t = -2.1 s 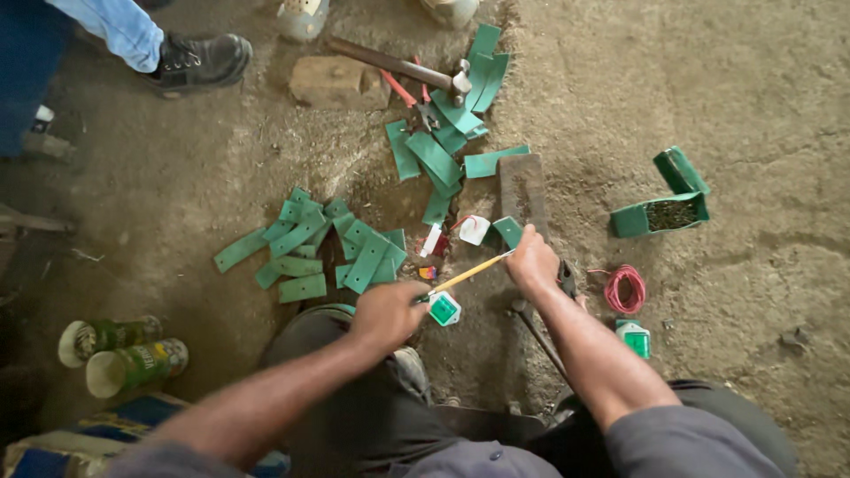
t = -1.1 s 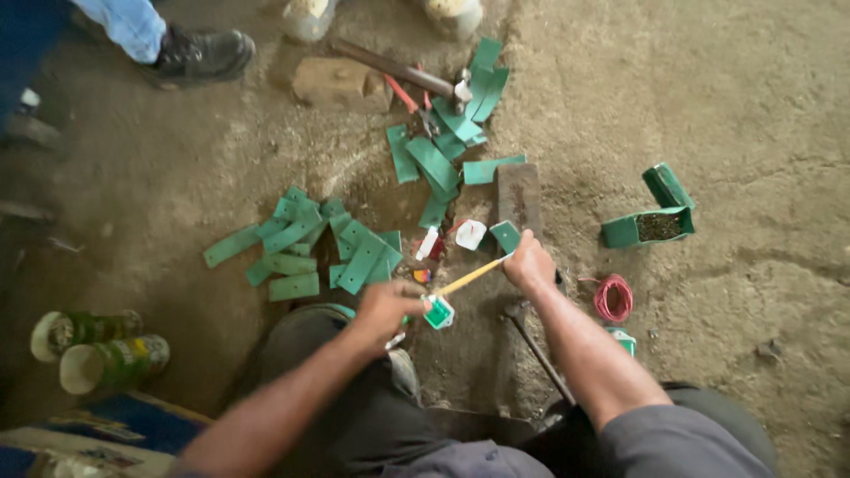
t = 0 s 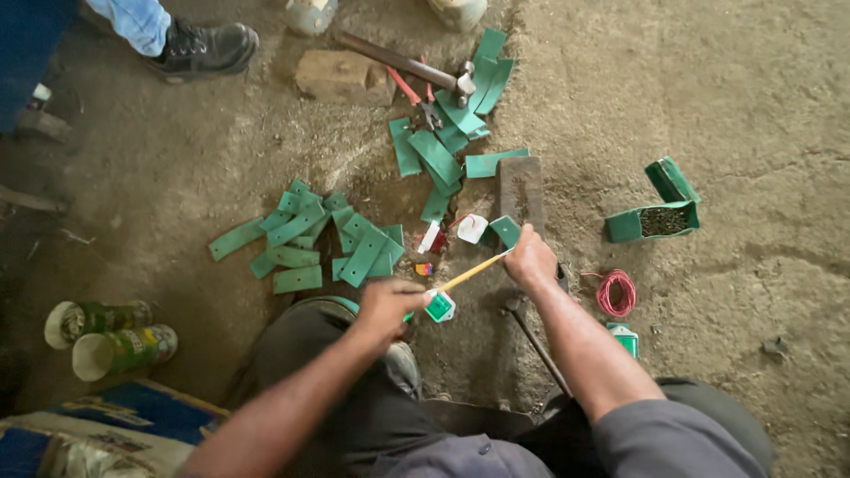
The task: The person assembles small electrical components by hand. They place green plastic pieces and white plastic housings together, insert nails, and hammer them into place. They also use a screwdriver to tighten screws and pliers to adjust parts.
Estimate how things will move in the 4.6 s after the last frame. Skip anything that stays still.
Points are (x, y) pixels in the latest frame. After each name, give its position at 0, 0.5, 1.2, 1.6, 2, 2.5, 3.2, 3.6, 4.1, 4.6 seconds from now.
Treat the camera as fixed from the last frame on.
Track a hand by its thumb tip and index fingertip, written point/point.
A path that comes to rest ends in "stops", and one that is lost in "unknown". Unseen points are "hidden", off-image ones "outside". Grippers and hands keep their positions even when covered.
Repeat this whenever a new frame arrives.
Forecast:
screwdriver with yellow shaft and green handle: (456, 280) (456, 288) (456, 279) (454, 266) (402, 92) (504, 219) (452, 223) (448, 225) (443, 232) (452, 240)
green plastic strip with white housing attached: (507, 232) (508, 232) (512, 232) (512, 218) (518, 215) (520, 221) (512, 222) (510, 225) (521, 212) (515, 216)
left hand: (431, 303)/(430, 294) (432, 295)/(432, 293) (430, 295)/(429, 294) (429, 279)/(429, 271) (401, 102)/(399, 116) (473, 225)/(473, 229) (430, 238)/(431, 231) (429, 240)/(424, 233) (431, 247)/(425, 239) (440, 253)/(434, 245)
right hand: (507, 251)/(526, 238) (500, 257)/(527, 240) (509, 249)/(528, 238) (510, 237)/(531, 224) (516, 238)/(536, 221) (514, 241)/(537, 219) (506, 246)/(529, 226) (505, 245)/(528, 226) (519, 235)/(538, 216) (524, 228)/(534, 202)

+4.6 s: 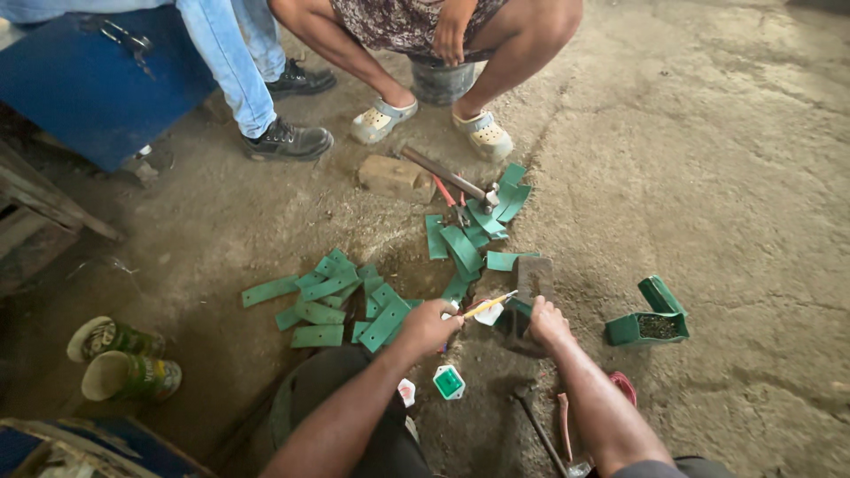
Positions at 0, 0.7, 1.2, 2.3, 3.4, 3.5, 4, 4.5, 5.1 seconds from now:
screwdriver with yellow shaft and green handle: (473, 312) (476, 325) (493, 331) (490, 333) (496, 324) (488, 335) (495, 323) (516, 246) (464, 235)
green plastic strip with white housing attached: (521, 312) (541, 312) (532, 299) (527, 308) (529, 311) (532, 308) (534, 313) (539, 290) (508, 301)
left hand: (461, 321)/(455, 315) (463, 343)/(457, 329) (473, 353)/(467, 341) (468, 335)/(464, 334) (473, 334)/(471, 324) (470, 340)/(469, 341) (469, 339)/(476, 322) (504, 297)/(492, 292) (487, 282)/(473, 276)
right hand: (528, 324)/(539, 302) (530, 326)/(552, 286) (533, 310)/(546, 302) (528, 323)/(544, 311) (526, 327)/(546, 316) (529, 322)/(547, 309) (529, 334)/(549, 318) (550, 272)/(540, 279) (531, 318)/(527, 325)

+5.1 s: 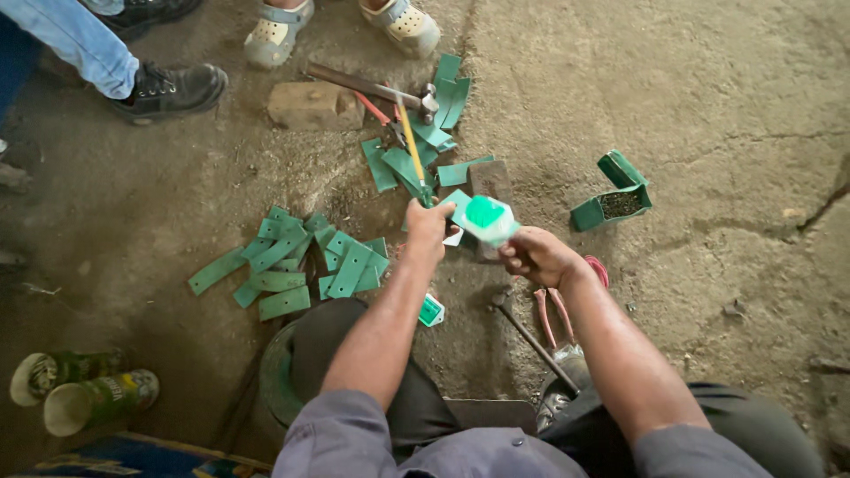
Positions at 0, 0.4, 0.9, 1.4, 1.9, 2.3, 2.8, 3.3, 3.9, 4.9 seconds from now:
screwdriver with yellow shaft and green handle: (414, 155) (408, 169) (395, 172) (479, 185) (477, 253) (486, 276) (486, 279) (490, 276) stops
green plastic strip with white housing attached: (481, 218) (485, 205) (483, 187) (546, 204) (525, 224) (524, 222) stops
left hand: (453, 202)/(437, 198) (450, 201)/(438, 196) (454, 206)/(447, 197) (500, 237)/(489, 231) (462, 303)/(445, 283) (473, 317)/(458, 296) (475, 314)/(461, 296) (480, 314)/(467, 299) (475, 305)/(466, 295) (474, 301)/(464, 284)
right hand: (508, 232)/(505, 239) (492, 227)/(490, 240) (530, 205)/(531, 193) (540, 182)/(561, 168) (518, 235)/(535, 198) (512, 235)/(530, 214) (507, 234)/(529, 211) stops

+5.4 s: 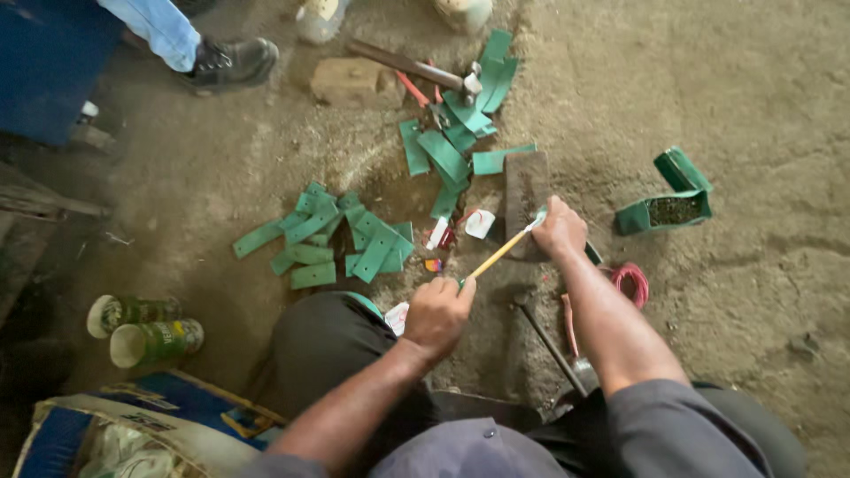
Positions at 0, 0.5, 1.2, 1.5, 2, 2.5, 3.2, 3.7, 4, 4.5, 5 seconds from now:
screwdriver with yellow shaft and green handle: (485, 266) (482, 265) (477, 247) (478, 249) (480, 240) (485, 263) (485, 266) (483, 263) (482, 245) (483, 256) (481, 241)
left hand: (467, 301)/(466, 283) (458, 288)/(456, 274) (451, 282)/(453, 266) (460, 279)/(457, 259) (451, 268)/(451, 254) (457, 263)/(456, 266) (458, 273)/(457, 269) (464, 275)/(462, 262) (459, 272)/(460, 258) (455, 273)/(456, 272) (449, 268)/(453, 256)

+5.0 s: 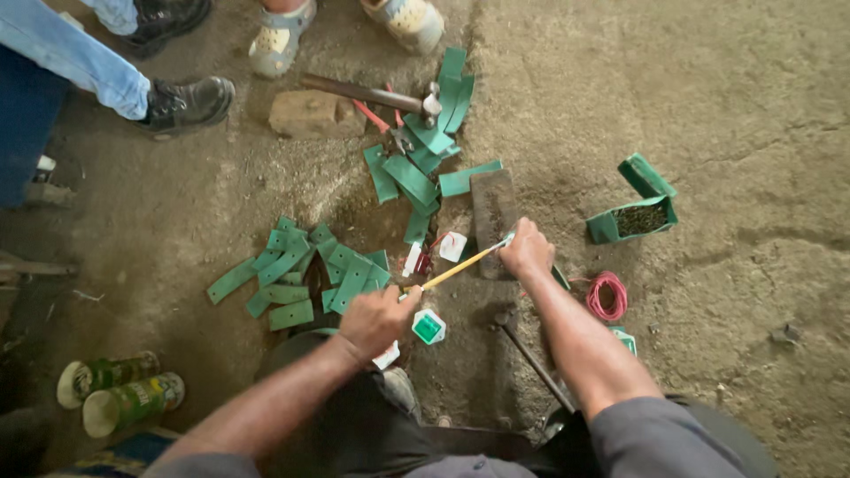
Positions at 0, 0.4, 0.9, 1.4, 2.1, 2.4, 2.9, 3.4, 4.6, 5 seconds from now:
screwdriver with yellow shaft and green handle: (444, 276) (441, 287) (435, 291) (429, 282) (435, 302) (429, 281) (425, 279) (430, 290) (435, 272) (438, 283)

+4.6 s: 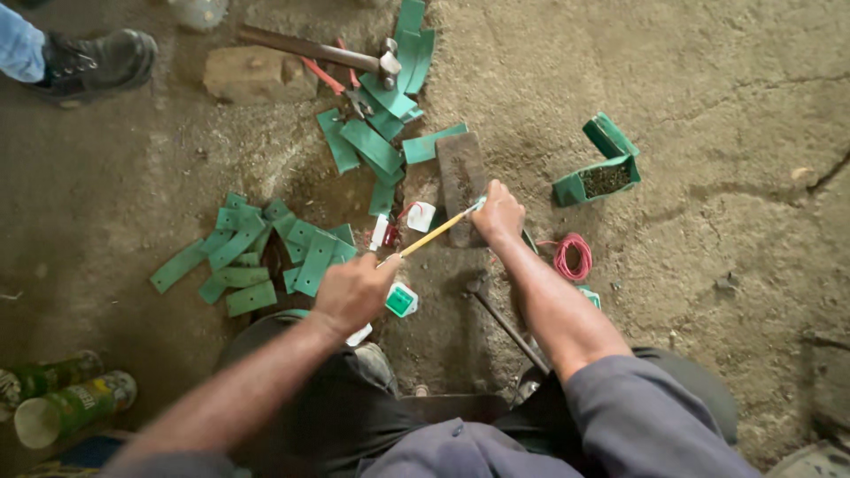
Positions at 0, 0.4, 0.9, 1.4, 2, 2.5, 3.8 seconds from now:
screwdriver with yellow shaft and green handle: (417, 244) (421, 255) (420, 262) (420, 250) (414, 249) (417, 259) (408, 257)
left hand: (386, 276)/(393, 260) (398, 280)/(398, 270) (398, 281)/(397, 267) (400, 285)/(405, 264) (397, 286)/(403, 267) (398, 296)/(394, 280) (385, 285)/(389, 274)

